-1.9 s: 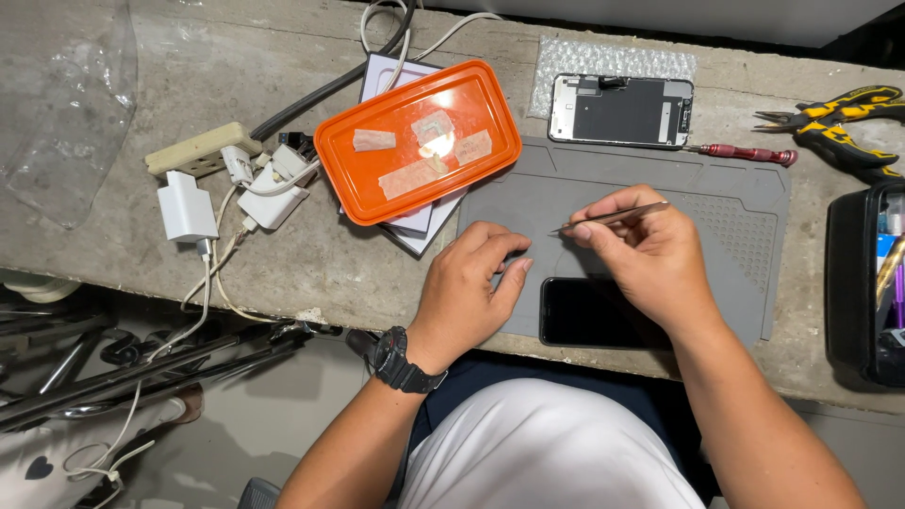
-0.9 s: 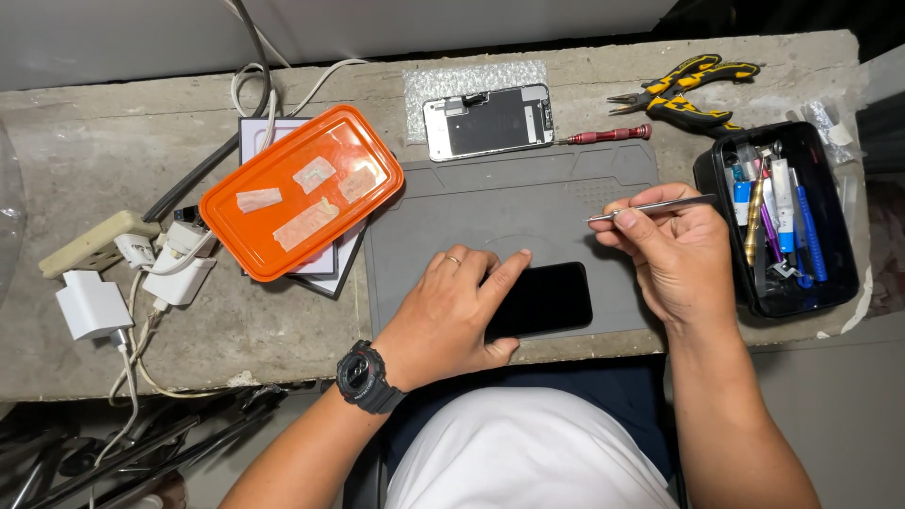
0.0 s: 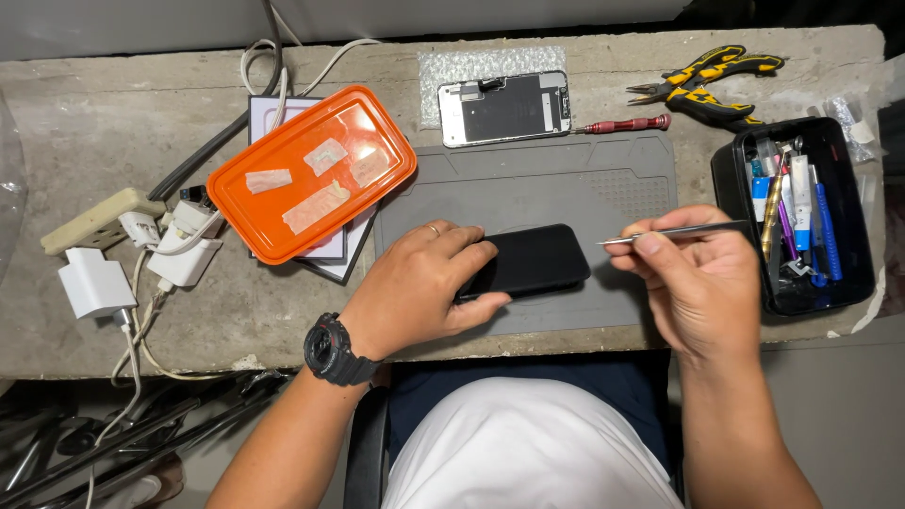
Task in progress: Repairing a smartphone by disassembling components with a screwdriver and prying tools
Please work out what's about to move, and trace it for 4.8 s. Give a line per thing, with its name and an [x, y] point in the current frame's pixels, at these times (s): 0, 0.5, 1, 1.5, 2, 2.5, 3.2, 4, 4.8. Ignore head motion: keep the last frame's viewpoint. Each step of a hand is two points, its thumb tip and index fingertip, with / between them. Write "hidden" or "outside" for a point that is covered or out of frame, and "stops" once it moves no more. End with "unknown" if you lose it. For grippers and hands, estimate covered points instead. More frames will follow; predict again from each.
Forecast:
black smartphone: [523, 263] [513, 273] [505, 267] [505, 264] [504, 264] [503, 264] [504, 264] [511, 262] [523, 264]
metal tweezers: [673, 233] [675, 250] [585, 231] [574, 227] [574, 226] [573, 225] [583, 231] [608, 207] [605, 221]
red precision screwdriver: [621, 126] [621, 126] [621, 126] [621, 126] [621, 126] [621, 126] [621, 126] [621, 126] [598, 130]
left hand: [504, 297]/[489, 255] [495, 259]/[484, 232] [479, 239]/[485, 195] [482, 232]/[484, 198] [480, 230]/[482, 200] [479, 230]/[482, 198] [479, 231]/[483, 200] [479, 232]/[481, 207] [483, 236]/[482, 216]
right hand: [643, 237]/[659, 228] [647, 255]/[663, 243] [548, 230]/[571, 222] [540, 225]/[562, 220] [540, 224]/[561, 219] [540, 224]/[560, 218] [551, 226]/[571, 220] [596, 229]/[599, 207] [616, 131]/[597, 111]

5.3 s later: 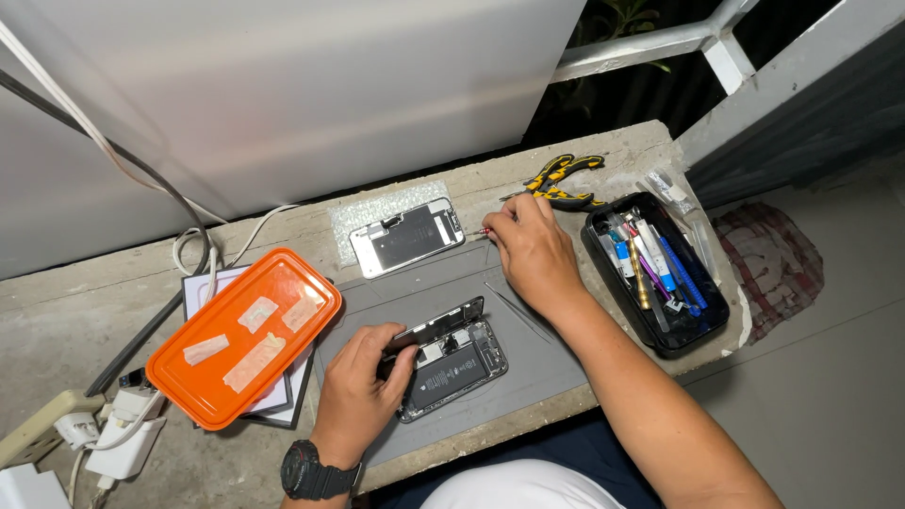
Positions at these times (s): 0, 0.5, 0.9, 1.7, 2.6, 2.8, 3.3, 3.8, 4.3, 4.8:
black smartphone: [447, 366] [439, 366] [430, 368] stops
red precision screwdriver: [492, 232] [555, 311] [510, 328] [475, 340] stops
right hand: [494, 231]/[490, 228] [563, 292]/[547, 268] [497, 340]/[485, 330] [459, 341]/[472, 331] stops

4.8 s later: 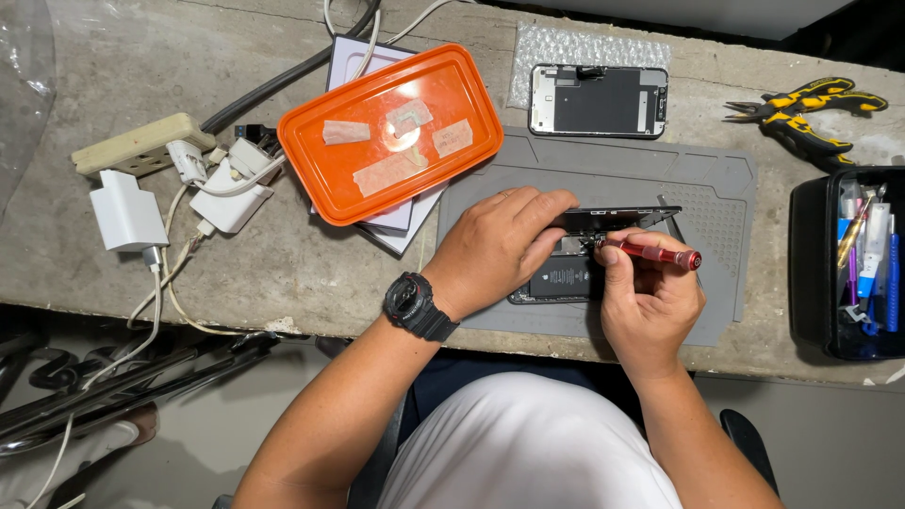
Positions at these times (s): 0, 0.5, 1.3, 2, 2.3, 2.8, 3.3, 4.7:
black smartphone: [578, 263] [579, 263] [580, 262] [580, 262] [582, 264] [583, 262] [585, 262] [606, 262]
red precision screwdriver: [648, 252] [642, 249] [622, 237] [624, 239] [624, 242] [628, 241] [623, 238] [729, 210]
right hand: [614, 243]/[632, 243] [605, 239]/[625, 233] [615, 236]/[657, 204] [613, 237]/[645, 209] [615, 242]/[642, 216] [620, 238]/[650, 209] [618, 241]/[637, 207] [736, 241]/[725, 219]

